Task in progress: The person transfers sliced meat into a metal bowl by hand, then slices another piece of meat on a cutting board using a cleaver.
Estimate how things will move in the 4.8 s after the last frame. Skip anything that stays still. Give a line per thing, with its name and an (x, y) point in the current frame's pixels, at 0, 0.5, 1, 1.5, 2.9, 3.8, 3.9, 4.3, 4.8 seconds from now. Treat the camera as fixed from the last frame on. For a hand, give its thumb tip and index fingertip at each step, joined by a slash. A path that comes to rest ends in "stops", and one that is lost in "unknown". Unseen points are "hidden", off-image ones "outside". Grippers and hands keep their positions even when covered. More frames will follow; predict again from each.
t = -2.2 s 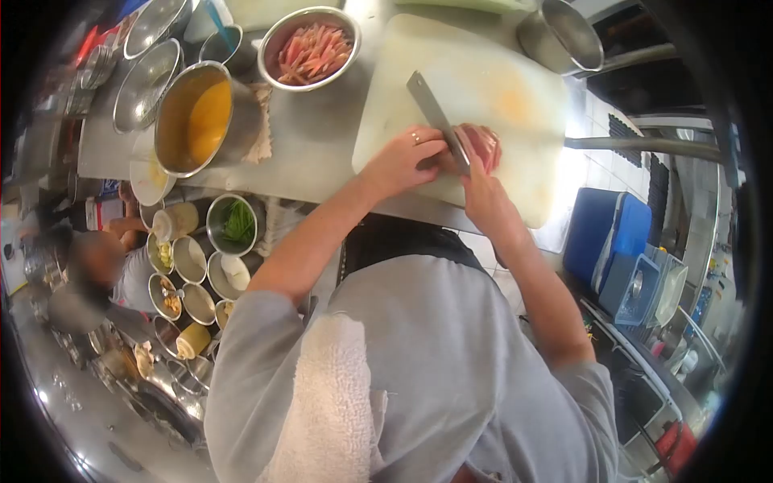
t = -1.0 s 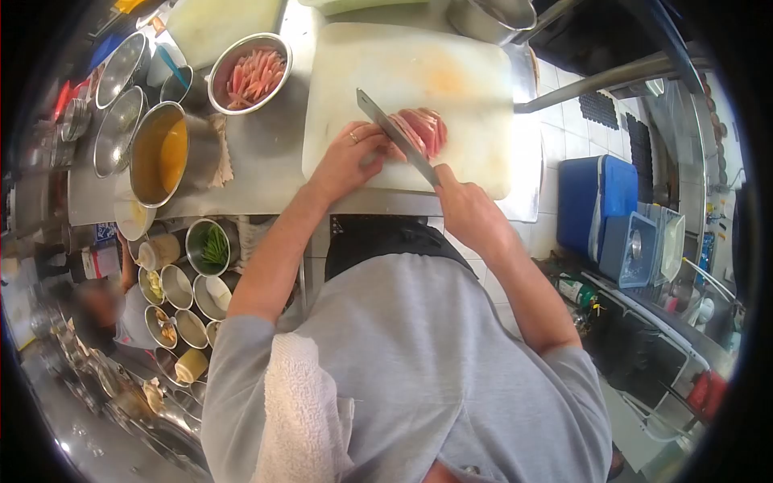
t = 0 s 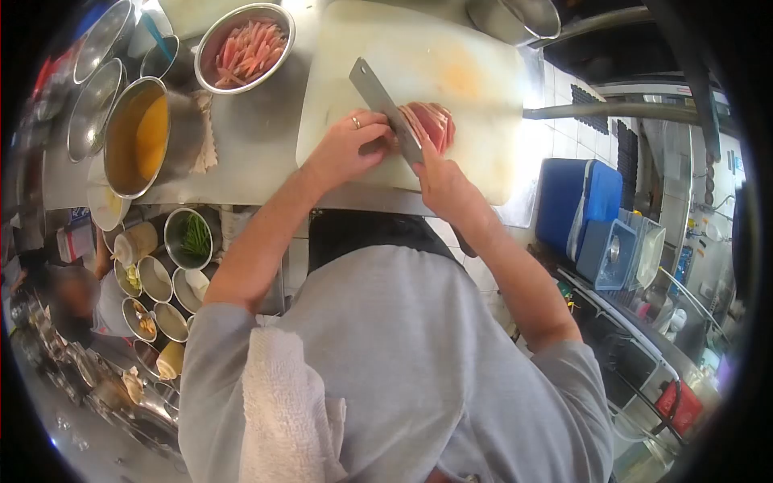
steel cleaver: (388, 111) (381, 109) (399, 133) (428, 163) (401, 137) (438, 151) (433, 153) (383, 120) (410, 142)
right hand: (417, 170)/(424, 155) (412, 167)/(419, 160) (432, 187)/(435, 170) (456, 208)/(463, 202) (437, 191)/(444, 182) (465, 209)/(474, 200) (461, 210)/(469, 199) (416, 176)/(421, 165) (448, 199)/(454, 187)

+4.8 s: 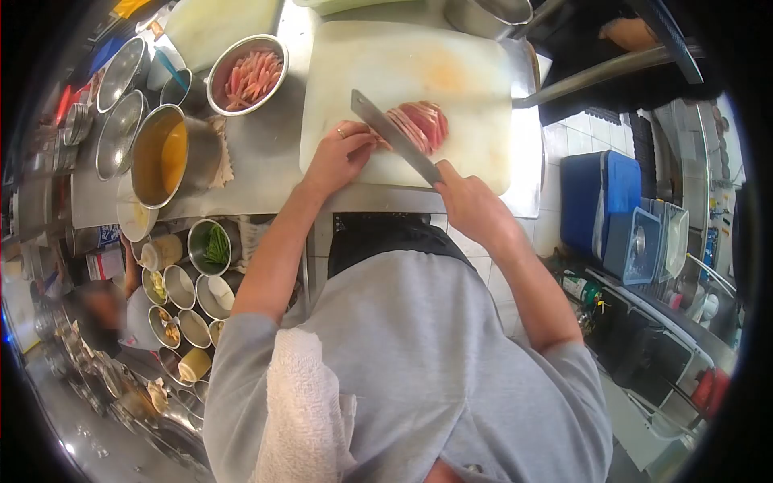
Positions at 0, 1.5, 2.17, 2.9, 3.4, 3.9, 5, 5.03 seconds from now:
steel cleaver: (396, 138) (425, 168) (491, 151) (486, 158) (487, 157) (493, 156) (480, 141) (476, 142)
piece of raw red meat: (413, 127) (414, 123) (413, 126) (439, 127) (437, 134) stops
left hand: (372, 147)/(374, 140) (365, 147)/(367, 139) (378, 142)/(385, 124) (439, 137)/(452, 104) (440, 145)/(451, 121) (447, 129)/(448, 124) (433, 127)/(444, 103) (430, 124)/(440, 98)
right hand: (439, 187)/(444, 176) (464, 205)/(467, 191) (508, 199)/(508, 203) (487, 205)/(484, 202) (494, 203)/(493, 205) (505, 201)/(502, 201) (483, 202)/(493, 188) (480, 204)/(489, 188)

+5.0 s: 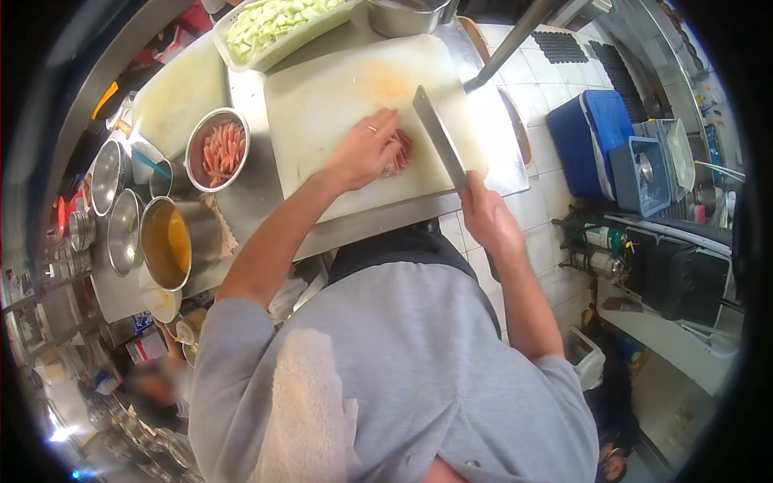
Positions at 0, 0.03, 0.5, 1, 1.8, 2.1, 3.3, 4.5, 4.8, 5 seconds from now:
steel cleaver: (441, 139) (437, 141) (420, 163) (447, 158) (443, 150) (441, 149) (401, 141) (410, 152) (396, 131) (396, 133)
left hand: (394, 142)/(396, 116) (389, 140)/(390, 112) (389, 149)/(383, 120) (395, 153)/(388, 127) (401, 150)/(393, 117) (387, 140)/(385, 115) (392, 148)/(398, 131) stops
right hand: (464, 196)/(469, 178) (462, 199)/(466, 180) (454, 225)/(451, 200) (471, 215)/(476, 217) (463, 206)/(471, 185) (466, 204)/(471, 184) (438, 218)/(436, 201) (447, 223)/(444, 204) (435, 199)/(430, 183) (425, 182)/(421, 165)

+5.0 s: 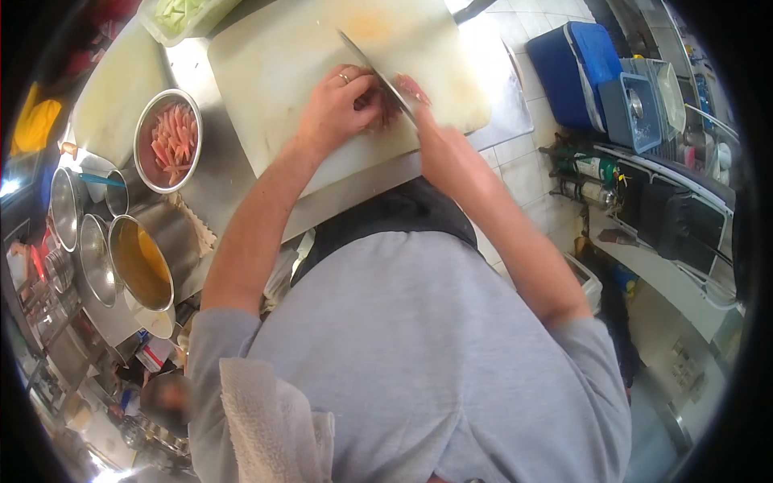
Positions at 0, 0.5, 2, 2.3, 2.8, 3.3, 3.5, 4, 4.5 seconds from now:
steel cleaver: (380, 78) (398, 79) (397, 100) (377, 76) (403, 95) (386, 94) (379, 84) (409, 102) (396, 112)
left hand: (374, 98)/(379, 82) (370, 102)/(374, 87) (369, 96)/(373, 84) (369, 97)/(372, 84) (369, 98)/(368, 86) (368, 97)/(370, 84) (366, 96)/(366, 81) (365, 95)/(366, 85) (365, 102)/(366, 90)
right hand: (422, 133)/(416, 114) (443, 140)/(450, 129) (450, 169)/(451, 157) (429, 143)/(425, 128) (442, 148)/(447, 135) (437, 159)/(437, 143) (424, 140)/(424, 119) (450, 152)/(454, 141) (450, 189)/(444, 164)

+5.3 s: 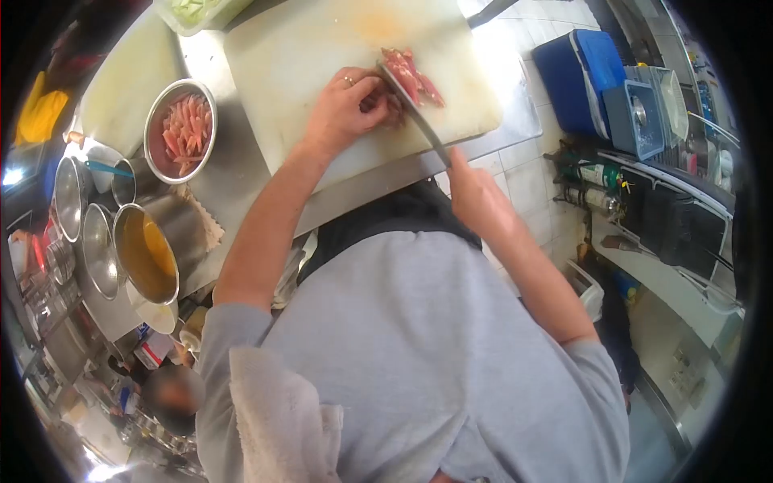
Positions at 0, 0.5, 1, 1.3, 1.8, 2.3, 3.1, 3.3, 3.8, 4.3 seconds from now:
steel cleaver: (414, 112) (410, 82) (382, 73) (387, 84) (403, 81) (380, 71) (403, 82) (405, 104) (383, 79) (422, 59)
right hand: (454, 170)/(451, 154) (447, 139)/(452, 121) (435, 144)/(431, 129) (430, 145)/(428, 131) (448, 146)/(452, 134) (428, 141)/(426, 127) (444, 144)/(450, 133) (447, 177)/(452, 165) (428, 154)/(425, 136) (466, 112)/(469, 106)

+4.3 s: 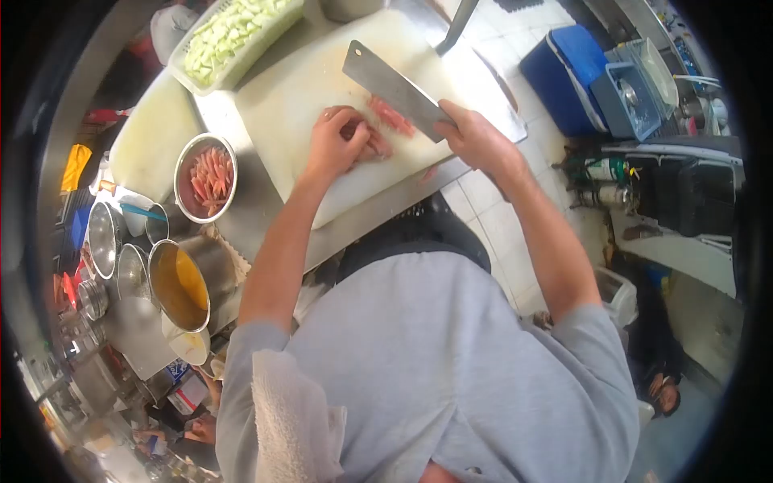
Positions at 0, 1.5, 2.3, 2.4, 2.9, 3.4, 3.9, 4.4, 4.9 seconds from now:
steel cleaver: (394, 91) (418, 69) (418, 65) (415, 65) (413, 66) (409, 71) (411, 67) stops
piece of raw red meat: (373, 142) (357, 156) (367, 145) (366, 146) (365, 142) (363, 141) (356, 145) stops
left hand: (363, 126)/(361, 120) (422, 123)/(413, 122) (367, 143)/(345, 125) (366, 141)/(343, 124) (358, 142)/(340, 125) (352, 139)/(343, 127) unknown
right hand: (441, 128)/(444, 122) (459, 100)/(461, 95) (458, 97)/(460, 88) (454, 99)/(457, 89) (457, 98)/(460, 89) (454, 103)/(451, 83) (452, 91)/(449, 78) stops

